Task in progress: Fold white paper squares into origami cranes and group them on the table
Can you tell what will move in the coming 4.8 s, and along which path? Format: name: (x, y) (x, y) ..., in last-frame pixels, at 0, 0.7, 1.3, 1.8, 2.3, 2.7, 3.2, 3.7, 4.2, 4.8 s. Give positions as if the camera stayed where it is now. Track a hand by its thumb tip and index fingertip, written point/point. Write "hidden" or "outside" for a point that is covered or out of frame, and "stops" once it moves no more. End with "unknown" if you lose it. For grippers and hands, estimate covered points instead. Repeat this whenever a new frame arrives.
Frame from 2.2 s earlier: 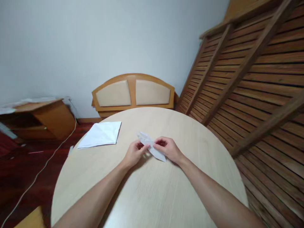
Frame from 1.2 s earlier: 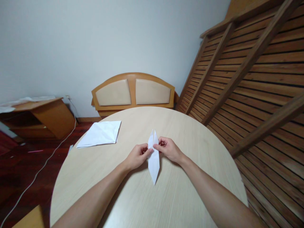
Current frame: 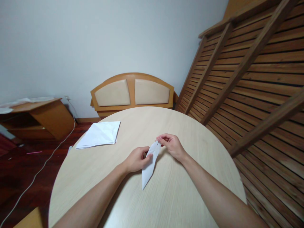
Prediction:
partly folded white paper crane: (151, 163) (149, 162) (149, 161) (150, 158) (153, 147) stops
left hand: (153, 155)/(151, 160) (155, 154)/(149, 161) (154, 153)/(150, 159) (154, 151)/(152, 155) (149, 145)/(147, 141) (147, 148)/(152, 145) (147, 146)/(150, 143) (148, 148)/(150, 148) (148, 145)/(146, 144) (148, 145)/(149, 142)
right hand: (157, 139)/(156, 140) (159, 136)/(159, 143) (163, 132)/(160, 133) (156, 140)/(156, 143) (154, 145)/(158, 139) (154, 144)/(154, 144) (156, 148)/(153, 143) (154, 147)/(153, 147) (153, 145)/(157, 142) (152, 149)/(152, 140)

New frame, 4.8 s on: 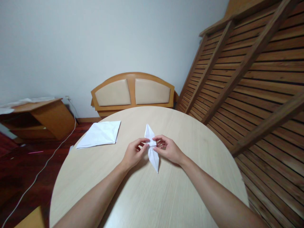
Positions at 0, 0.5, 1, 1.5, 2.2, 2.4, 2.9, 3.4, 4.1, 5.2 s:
partly folded white paper crane: (152, 148) (152, 144) (153, 147) (151, 144) (150, 145) (151, 144) (153, 139) (152, 140) (151, 139) (151, 144)
right hand: (153, 149)/(152, 140) (154, 145)/(152, 139) (154, 142)/(153, 142) (153, 144)/(150, 143) (152, 147)/(152, 146) (154, 144)/(153, 143) (153, 147)/(159, 126) (154, 145)/(152, 139) (153, 146)/(155, 142) (155, 146)/(154, 147)

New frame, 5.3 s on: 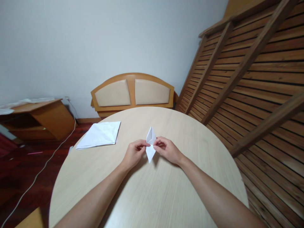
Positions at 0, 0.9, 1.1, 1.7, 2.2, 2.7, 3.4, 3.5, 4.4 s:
left hand: (147, 146)/(150, 147) (149, 145)/(148, 141) (147, 146)/(149, 140) (146, 144)/(149, 143) (147, 144)/(149, 143) (147, 144)/(149, 143) (149, 145)/(149, 144) (149, 145)/(149, 145) (150, 147)/(150, 147)
right hand: (154, 147)/(153, 148) (153, 146)/(153, 138) (153, 145)/(152, 140) (153, 145)/(152, 141) (153, 146)/(151, 144) (152, 146)/(152, 146) (152, 145)/(153, 147) (153, 146)/(154, 148) (153, 147)/(157, 150)

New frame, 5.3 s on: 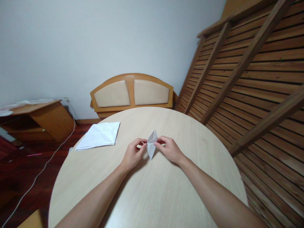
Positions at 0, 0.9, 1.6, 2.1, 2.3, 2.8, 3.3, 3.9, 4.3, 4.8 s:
partly folded white paper crane: (152, 144) (149, 144) (150, 144) (150, 143) (151, 144) (151, 147) (152, 149) (153, 151) (154, 153) (152, 155)
left hand: (147, 144)/(149, 143) (145, 143)/(145, 141) (147, 144)/(144, 143) (147, 145)/(142, 146) (148, 145)/(142, 146) (146, 147)/(143, 148) (148, 148)/(144, 149) (150, 150)/(151, 149) (148, 150)/(151, 148) (148, 144)/(150, 145)
right hand: (154, 143)/(154, 144) (153, 148)/(150, 139) (154, 144)/(153, 137) (154, 145)/(154, 139) (154, 147)/(154, 138) (158, 140)/(156, 132) (159, 136)/(157, 134) (158, 137)/(158, 135) (156, 141)/(154, 140) (153, 143)/(152, 141)

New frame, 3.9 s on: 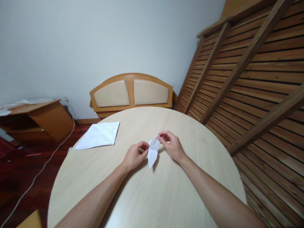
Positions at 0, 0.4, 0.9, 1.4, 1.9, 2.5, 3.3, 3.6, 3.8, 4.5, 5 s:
partly folded white paper crane: (153, 151) (153, 153) (152, 155) (152, 155) (151, 156) (151, 157) (151, 158) stops
right hand: (158, 137)/(158, 135) (155, 141)/(154, 140) (153, 143)/(152, 141) (154, 142)/(152, 143) (154, 144)/(150, 139) (155, 145)/(152, 143) (154, 145)/(150, 145) (155, 146)/(150, 145) (155, 145)/(150, 145) (155, 145)/(153, 145) (154, 144)/(153, 141)

